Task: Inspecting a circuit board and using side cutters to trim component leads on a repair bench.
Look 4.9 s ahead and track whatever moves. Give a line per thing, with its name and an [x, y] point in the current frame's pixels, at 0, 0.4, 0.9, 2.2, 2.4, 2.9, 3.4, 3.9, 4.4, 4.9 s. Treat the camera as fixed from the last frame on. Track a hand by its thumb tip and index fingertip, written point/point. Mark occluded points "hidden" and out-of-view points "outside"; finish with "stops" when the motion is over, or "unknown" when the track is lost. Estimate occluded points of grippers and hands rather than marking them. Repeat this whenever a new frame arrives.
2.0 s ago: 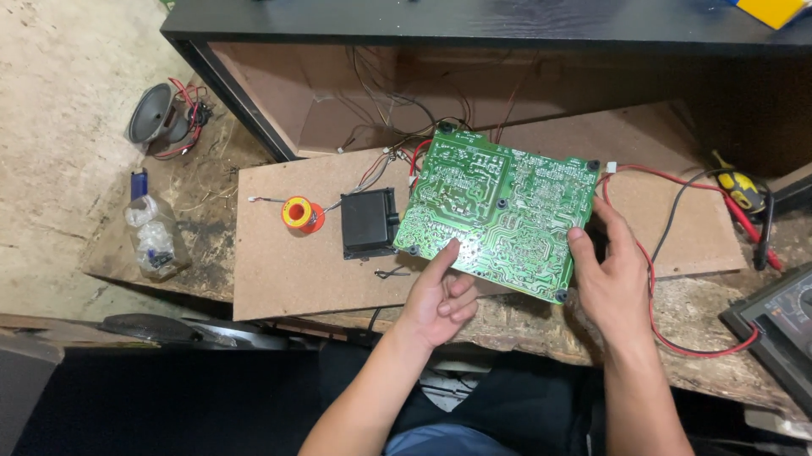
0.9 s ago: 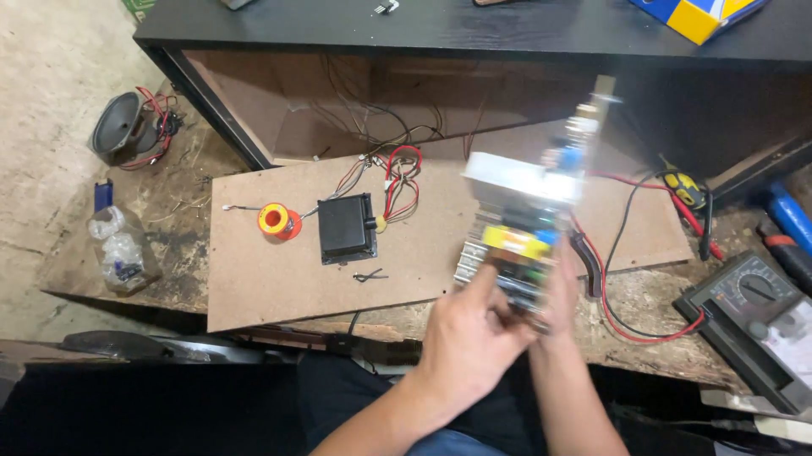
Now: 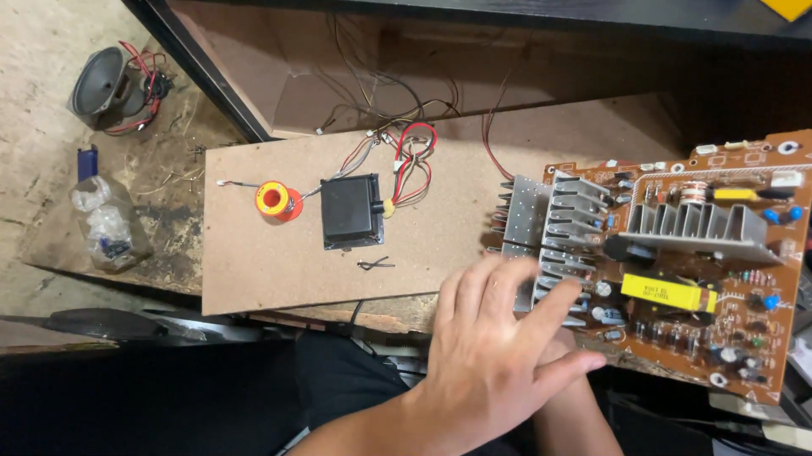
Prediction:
circuit board with heatsinks: [653, 266] [638, 261] [506, 280] [475, 251] [477, 249] [475, 243] [471, 237] [470, 250] [481, 255] [482, 247]
dark-handled long-nose pliers: [613, 260] [613, 260] [613, 260] [591, 265] [558, 245] hidden hidden hidden hidden hidden
left hand: [600, 357]/[575, 286] [593, 349]/[594, 268] [483, 351]/[461, 277] [463, 301]/[461, 239] [459, 300]/[461, 239] [453, 294]/[452, 232] [450, 296]/[446, 234] [455, 308]/[457, 244] stops
right hand: [513, 245]/[510, 230] [525, 272]/[519, 247] [537, 306]/[528, 281] [599, 298]/[617, 273] [591, 273]/[591, 266] [520, 252]/[530, 264] [482, 257]/[496, 263] [485, 241]/[498, 260] [492, 231]/[496, 252] [506, 259]/[516, 272]

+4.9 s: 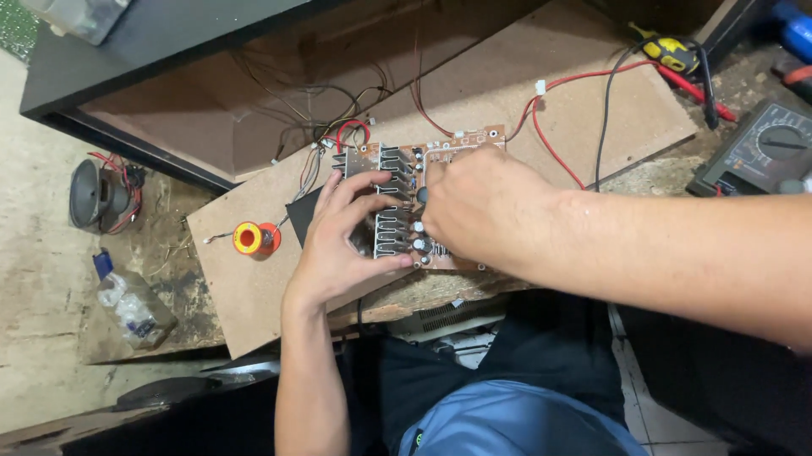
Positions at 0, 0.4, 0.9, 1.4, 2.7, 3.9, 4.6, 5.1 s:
circuit board with heatsinks: [425, 203] [422, 204] [433, 171] [345, 152] [310, 168] stops
dark-handled long-nose pliers: hidden hidden [628, 223] [458, 257] [397, 258] [395, 256] [395, 257] [419, 252]
left hand: [417, 268]/[400, 206] [416, 267]/[399, 207] [388, 227]/[372, 180] [294, 238]/[306, 191] [252, 239]/[275, 199] stops
right hand: [449, 205]/[465, 213] [457, 193]/[471, 206] [608, 247]/[609, 246] [475, 271]/[467, 294] [416, 253]/[418, 281] [412, 252]/[417, 279] [413, 255]/[420, 280] [438, 254]/[439, 280]

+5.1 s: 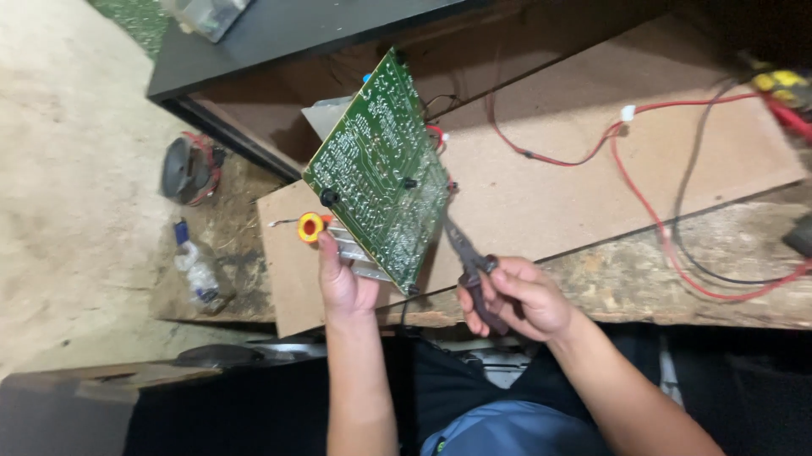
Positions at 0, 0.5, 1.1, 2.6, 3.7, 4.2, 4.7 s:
circuit board with heatsinks: [376, 175] [507, 174] [487, 120] stops
dark-handled long-nose pliers: [473, 266] [692, 210] [692, 211] outside hidden hidden hidden
long fibreboard panel: [527, 175] [527, 175] [527, 175] [447, 177] [485, 197] [477, 190] [477, 190]
left hand: [320, 228]/[345, 199] [499, 239]/[480, 177] [407, 218]/[373, 178] [447, 221]/[424, 200] [461, 286]/[437, 265] [434, 296]/[423, 276] [392, 289]/[386, 272]
right hand: [493, 271]/[490, 296] [678, 228]/[669, 226] [666, 241]/[680, 233] outside unknown

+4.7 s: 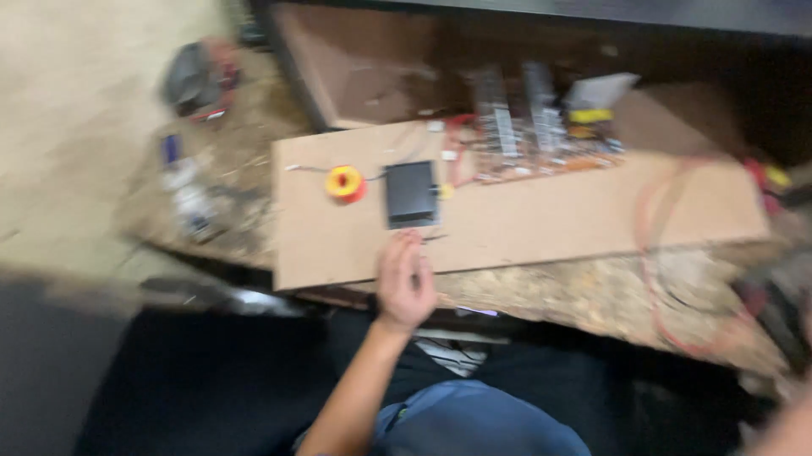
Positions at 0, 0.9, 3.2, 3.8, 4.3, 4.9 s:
circuit board with heatsinks: [548, 133] [548, 133] [548, 133] [555, 118] [576, 165] [574, 176]
left hand: [421, 264]/[419, 245] [450, 257]/[441, 240] [487, 193]/[469, 171] [510, 90]/[491, 52] [524, 148]/[525, 96] [516, 174]/[491, 144]
right hand: outside/[800, 275] [807, 267]/outside [806, 282]/outside outside outside [642, 196]/[659, 157]

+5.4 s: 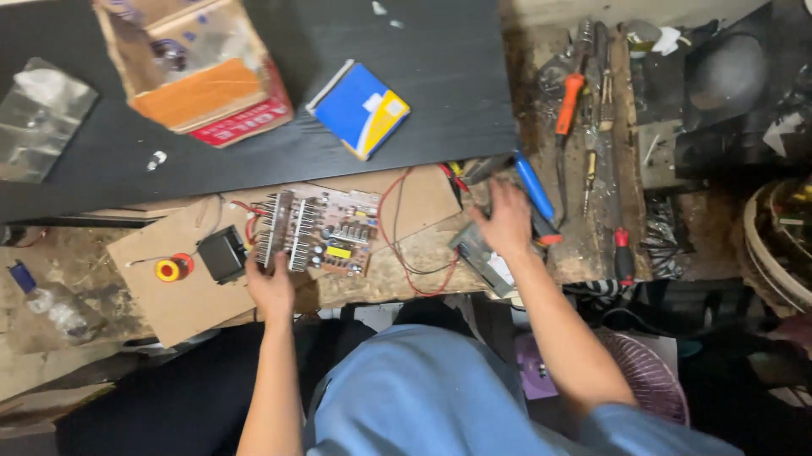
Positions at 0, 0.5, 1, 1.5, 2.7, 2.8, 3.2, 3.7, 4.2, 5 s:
circuit board with heatsinks: [317, 231] [317, 231] [304, 233] [314, 235] [284, 226] [285, 221] [280, 216] [273, 222] [276, 224] [255, 226]
dark-handled long-nose pliers: [482, 203] [482, 203] [482, 203] [482, 203] [482, 203] [482, 203] [482, 203] [479, 193] [470, 252] hidden
grey analog multimeter: [492, 253] [492, 253] [493, 251] [481, 257] [460, 247] stops
left hand: [283, 253]/[258, 249] [281, 249]/[261, 249] [273, 251]/[259, 232] [282, 244]/[266, 230] [236, 208]/[229, 199] [235, 205]/[228, 196] [243, 209]/[215, 193] [257, 233]/[252, 213] [255, 225]/[249, 206] [253, 227]/[245, 211]
right hand: [472, 209]/[490, 181] [500, 184]/[522, 160] [464, 257]/[470, 245] [476, 293]/[491, 296] [537, 222]/[545, 221] [537, 217]/[546, 218] [467, 232]/[480, 237] [462, 197]/[494, 188] [469, 254]/[473, 261] [251, 244]/[283, 246]

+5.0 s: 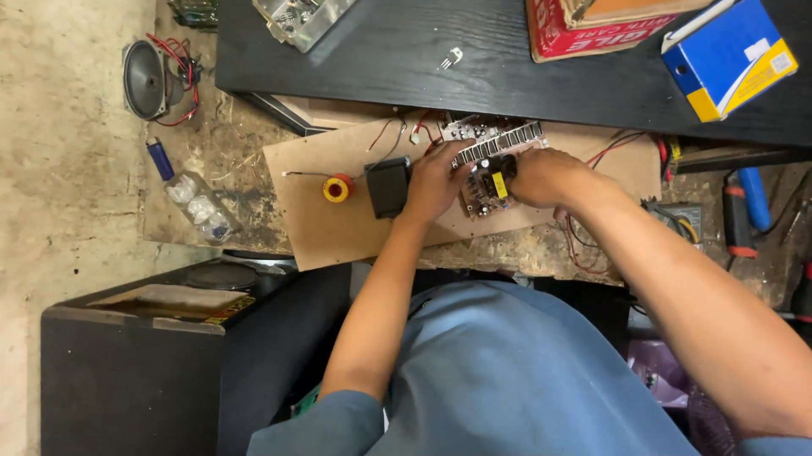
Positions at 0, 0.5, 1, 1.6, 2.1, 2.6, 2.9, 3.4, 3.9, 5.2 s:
circuit board with heatsinks: [492, 167] [492, 168] [488, 165] [489, 166] [489, 169] [492, 169] [491, 167] [492, 168] [498, 184] [451, 180]
dark-handled long-nose pliers: hidden hidden hidden [514, 160] hidden hidden hidden hidden [580, 205] [477, 171]
left hand: [472, 167]/[474, 147] [470, 167]/[474, 146] [468, 167]/[470, 144] [470, 167]/[473, 146] [470, 167]/[475, 145] [468, 168]/[474, 147] [469, 169]/[474, 146] [469, 167]/[474, 146] [508, 159]/[508, 133] [434, 172]/[434, 150]
right hand: [509, 189]/[530, 199] [506, 181]/[526, 190] [504, 190]/[519, 194] [533, 178]/[542, 172] [533, 162]/[532, 165] [522, 167]/[523, 170] [524, 161]/[521, 160] [510, 166]/[517, 161] [580, 221]/[593, 216] [500, 195]/[504, 193]

